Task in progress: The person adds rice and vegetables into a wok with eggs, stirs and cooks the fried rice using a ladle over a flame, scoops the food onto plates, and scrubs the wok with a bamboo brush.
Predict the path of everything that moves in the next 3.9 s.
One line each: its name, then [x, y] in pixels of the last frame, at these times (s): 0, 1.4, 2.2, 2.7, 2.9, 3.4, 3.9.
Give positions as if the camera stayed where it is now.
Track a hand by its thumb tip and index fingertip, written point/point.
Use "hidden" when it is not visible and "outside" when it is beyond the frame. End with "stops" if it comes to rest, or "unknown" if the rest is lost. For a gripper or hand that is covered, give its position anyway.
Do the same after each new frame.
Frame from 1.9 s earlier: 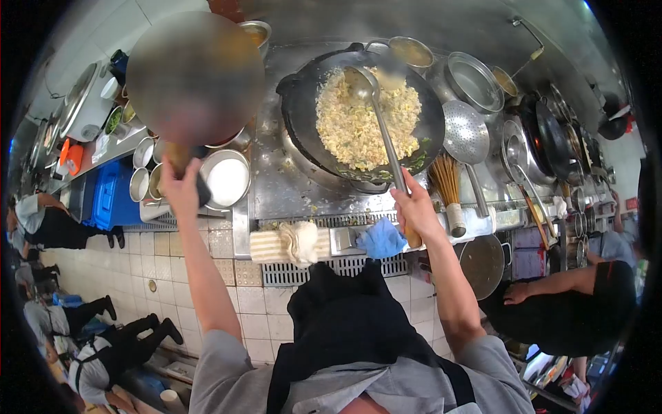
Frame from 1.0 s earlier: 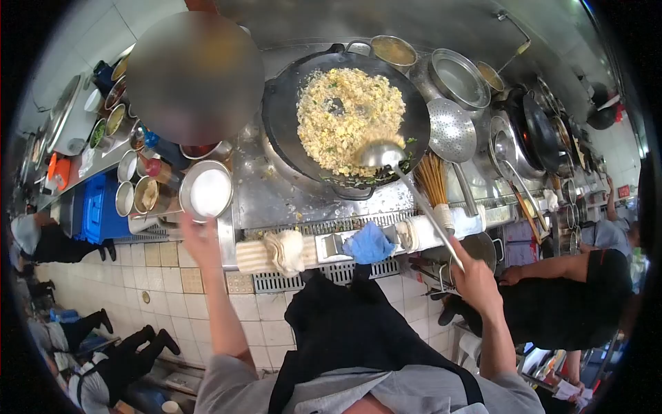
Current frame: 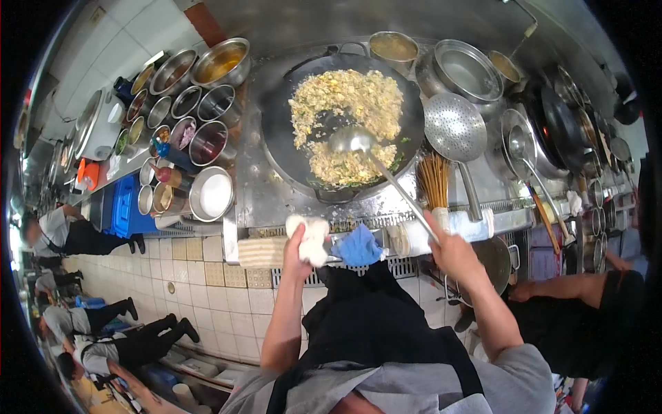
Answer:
black two-handled wok: [342, 122] [343, 168] [341, 158] [349, 168] [347, 173] [344, 165] [345, 168]
steel ladle with wooden grip: [398, 187] [410, 258] [407, 246] [402, 206] [394, 226] [397, 223] [404, 196]
small white cloth: [310, 238] [330, 241] [308, 257] [327, 254] [330, 257] [325, 251] [336, 268]
egg fried rice: [345, 120] [335, 178] [348, 150] [349, 167] [347, 161] [339, 152] [340, 127]
left hand: [298, 224]/[314, 222] [328, 229]/[332, 227] [313, 258]/[305, 240] [329, 242]/[330, 237] [329, 250]/[329, 242] [328, 245]/[328, 240] [339, 259]/[339, 249]
right hand: [431, 240]/[426, 207] [461, 320]/[458, 281] [418, 288]/[406, 268] [420, 297]/[429, 255] [426, 298]/[431, 261] [442, 297]/[441, 255] [446, 268]/[445, 230]

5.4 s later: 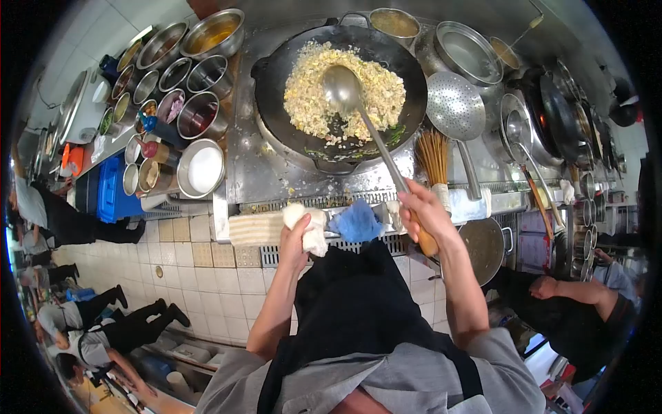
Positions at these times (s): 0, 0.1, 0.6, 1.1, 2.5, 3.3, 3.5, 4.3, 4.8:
black two-handled wok: [341, 96] [341, 96] [341, 96] [348, 134] [364, 121] [362, 138] [352, 137] [373, 188] [244, 320]
steel ladle with wooden grip: [381, 147] [391, 120] [408, 148] [418, 210] [447, 178] [390, 220] [357, 211] [274, 248] [145, 339]
small white cloth: [307, 228] [314, 213] [323, 170] [338, 228] [329, 229] [294, 232] [270, 203] [270, 119] [257, 166]
egg fried rice: [343, 93] [345, 93] [343, 97] [345, 135] [350, 98] [357, 133] [349, 141] [366, 199] [242, 329]
left hand: [307, 216]/[310, 211] [312, 199]/[316, 196] [315, 149]/[325, 157] [333, 211]/[334, 207] [334, 226]/[327, 210] [297, 226]/[300, 220] [274, 196]/[280, 193] [282, 121]/[274, 118] [258, 176]/[268, 185]
right hand: [402, 194]/[400, 179] [410, 174]/[413, 153] [436, 203]/[436, 171] [470, 279]/[465, 238] [446, 242]/[455, 215] [401, 251]/[384, 234] [356, 238]/[351, 220] [218, 255]/[271, 248] [101, 271]/[140, 311]

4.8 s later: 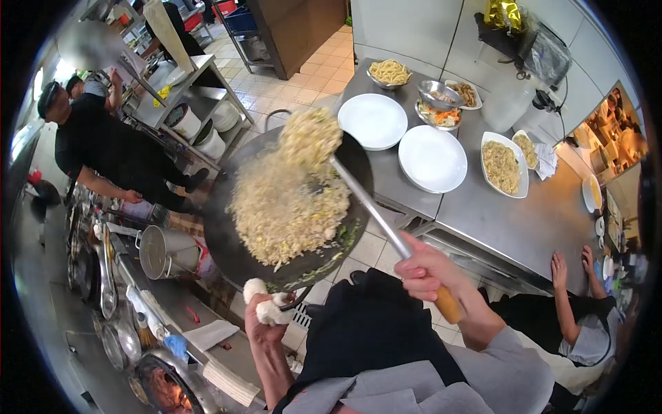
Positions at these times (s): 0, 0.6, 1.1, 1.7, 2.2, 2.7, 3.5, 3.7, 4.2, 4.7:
black two-handled wok: [288, 209] [318, 263] [314, 310] [341, 338] [390, 284] [395, 268] [352, 313] [346, 309] [362, 305] [392, 212]
steel ladle with wooden grip: [370, 206] [416, 161] [401, 289] [379, 351] [462, 289] [475, 202] [420, 285] [399, 329] [411, 326] [497, 211]
small white cloth: [265, 302] [306, 348] [322, 367] [347, 383] [377, 356] [379, 345] [355, 372] [356, 355] [354, 368] [369, 299]
egg fried rice: [289, 204] [318, 259] [307, 304] [336, 340] [394, 282] [392, 254] [347, 305] [337, 309] [356, 299] [388, 191]
left hand: [265, 294]/[265, 288] [307, 342]/[307, 333] [322, 361]/[319, 356] [347, 378]/[344, 376] [381, 349]/[379, 343] [383, 339]/[379, 333] [358, 367]/[355, 362] [358, 349]/[354, 349] [358, 362]/[353, 355] [373, 289]/[370, 286]
right hand: [404, 266]/[386, 231] [430, 199]/[430, 170] [426, 329]/[420, 298] [406, 352]/[396, 355] [490, 315]/[474, 306] [483, 242]/[486, 216] [446, 319]/[439, 293] [427, 350]/[414, 334] [447, 340]/[428, 337] [505, 256]/[501, 229]

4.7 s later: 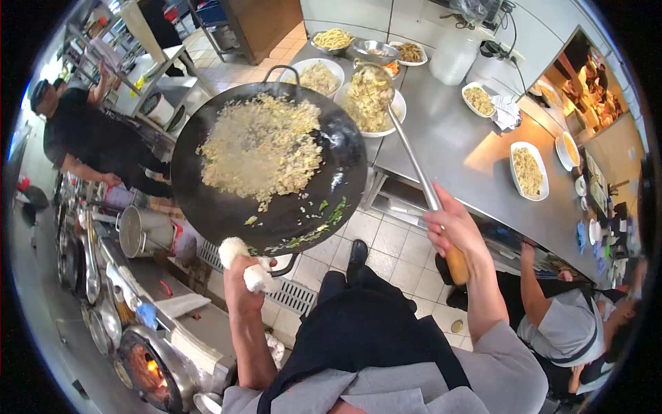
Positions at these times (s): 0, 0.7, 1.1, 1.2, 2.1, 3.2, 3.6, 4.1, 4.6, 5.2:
black two-handled wok: [269, 170] [267, 119] [248, 66] [246, 63] [240, 50] [245, 51] [253, 47] [247, 48] [242, 49] [264, 59]
steel ladle with wooden grip: [414, 157] [373, 131] [274, 89] [281, 93] [340, 91] [318, 69] [260, 52] [257, 71] [312, 102] [343, 99]
small white cloth: [248, 268] [230, 202] [215, 129] [211, 123] [204, 96] [190, 104] [222, 96] [215, 93] [204, 95] [205, 107]
egg fried rice: [261, 148] [262, 102] [253, 51] [251, 50] [249, 36] [247, 23] [259, 32] [253, 38] [251, 40] [278, 46]
left hand: [250, 257]/[251, 254] [232, 189]/[233, 189] [219, 123]/[218, 119] [215, 117]/[215, 113] [207, 89]/[206, 89] [192, 100]/[192, 101] [224, 89]/[226, 88] [218, 86]/[220, 87] [209, 88]/[211, 87] [211, 102]/[213, 104]
right hand: [429, 218]/[428, 183] [396, 194]/[398, 160] [301, 129]/[300, 102] [316, 135]/[310, 109] [371, 133]/[363, 107] [339, 98]/[335, 77] [258, 77]/[270, 66] [276, 98]/[279, 85] [342, 136]/[334, 113] [373, 145]/[368, 119]

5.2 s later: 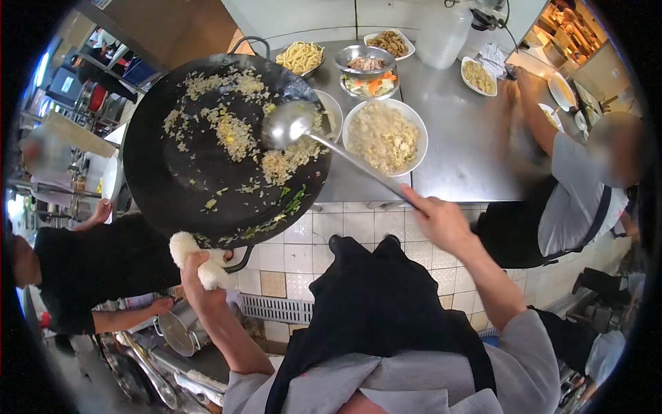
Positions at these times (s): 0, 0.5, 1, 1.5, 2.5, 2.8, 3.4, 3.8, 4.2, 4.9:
black two-handled wok: [228, 151] [264, 153] [266, 150] [239, 146] [230, 146] [220, 139] [193, 139] [191, 146] [202, 170] [232, 283]
steel ladle with wooden grip: [358, 162] [413, 167] [430, 157] [383, 159] [350, 145] [283, 110] [352, 143] [357, 133] [365, 129] [266, 204]
small white cloth: [199, 262] [246, 284] [265, 275] [230, 272] [220, 259] [202, 259] [191, 232] [195, 238] [208, 273] [289, 325]
egg fried rice: [240, 129] [293, 123] [290, 113] [250, 109] hidden hidden hidden hidden hidden hidden
left hand: [201, 253]/[204, 249] [248, 272]/[245, 265] [265, 264]/[259, 259] [229, 261]/[226, 254] [218, 253]/[215, 241] [202, 251]/[195, 234] [187, 222]/[184, 217] [193, 228]/[186, 224] [203, 261]/[197, 257] [277, 322]/[272, 323]
right hand: [416, 213]/[403, 186] [467, 210]/[455, 191] [475, 207]/[467, 183] [443, 195]/[428, 175] [408, 190]/[396, 163] [346, 151]/[330, 122] [415, 182]/[397, 159] [424, 165]/[407, 145] [439, 152]/[419, 135] [312, 196]/[323, 192]

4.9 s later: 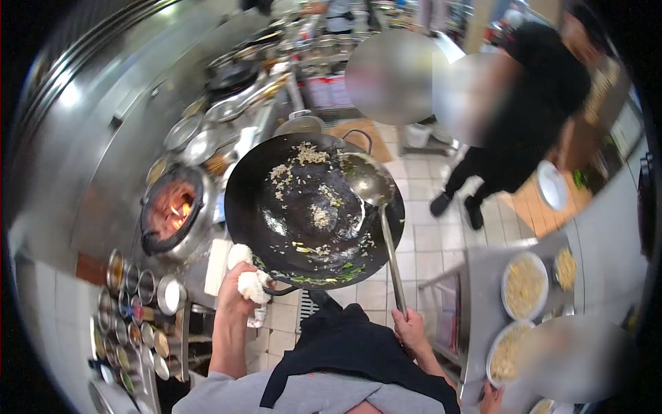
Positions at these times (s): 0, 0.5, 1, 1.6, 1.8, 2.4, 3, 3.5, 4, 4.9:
black two-handled wok: [313, 211] [208, 231] [197, 219] [192, 221] stops
steel ladle with wooden grip: [392, 259] [355, 188] [209, 133] [172, 166] [186, 138] [182, 123] [205, 119] [233, 134] [210, 115] [229, 142]
small white cloth: [248, 277] [216, 274] [225, 235] [258, 257] [274, 271] [319, 305] [355, 330] [348, 316] [361, 295] [304, 277]
left hand: [251, 266]/[253, 260] [213, 266]/[212, 267] [220, 232]/[220, 231] [250, 257]/[253, 257] [296, 254]/[298, 252] [280, 252]/[279, 262] [357, 319]/[351, 336] [348, 308]/[347, 323] [362, 283]/[364, 300] [302, 268]/[299, 288]
right hand: [393, 311]/[397, 323] [369, 232]/[381, 239] [239, 152]/[236, 152] [175, 164]/[177, 164] [199, 145]/[197, 143] [189, 130]/[188, 131] [220, 115]/[216, 117] [261, 110]/[253, 122] [219, 122]/[218, 123] [259, 122]/[249, 125]

